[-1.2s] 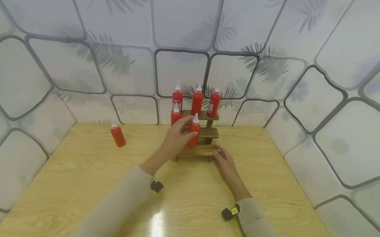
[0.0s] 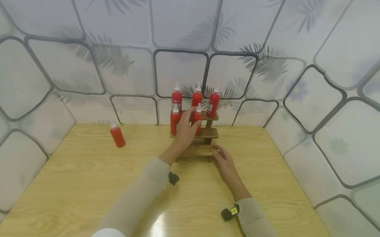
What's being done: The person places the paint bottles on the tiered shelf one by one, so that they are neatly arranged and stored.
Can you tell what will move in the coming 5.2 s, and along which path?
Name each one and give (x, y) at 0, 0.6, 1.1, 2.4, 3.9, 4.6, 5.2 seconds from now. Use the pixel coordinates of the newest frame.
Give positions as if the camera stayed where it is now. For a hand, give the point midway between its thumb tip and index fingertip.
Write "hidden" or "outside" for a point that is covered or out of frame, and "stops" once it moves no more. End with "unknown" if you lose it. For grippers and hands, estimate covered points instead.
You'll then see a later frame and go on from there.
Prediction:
red paint bottle with white cap: (118, 136) (118, 136) (118, 136) (118, 136) (132, 137) (169, 141) (193, 136)
left hand: (199, 114) (199, 112) (194, 117) (112, 127) (132, 129) (168, 133) (195, 129)

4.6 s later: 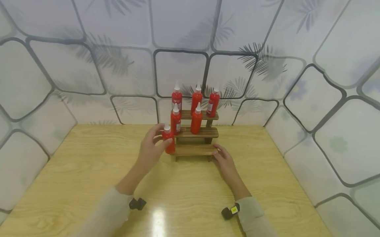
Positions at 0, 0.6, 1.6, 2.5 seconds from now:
red paint bottle with white cap: (169, 141) (193, 135) (214, 126) (215, 121)
left hand: (169, 132) (195, 128) (216, 118) (216, 114)

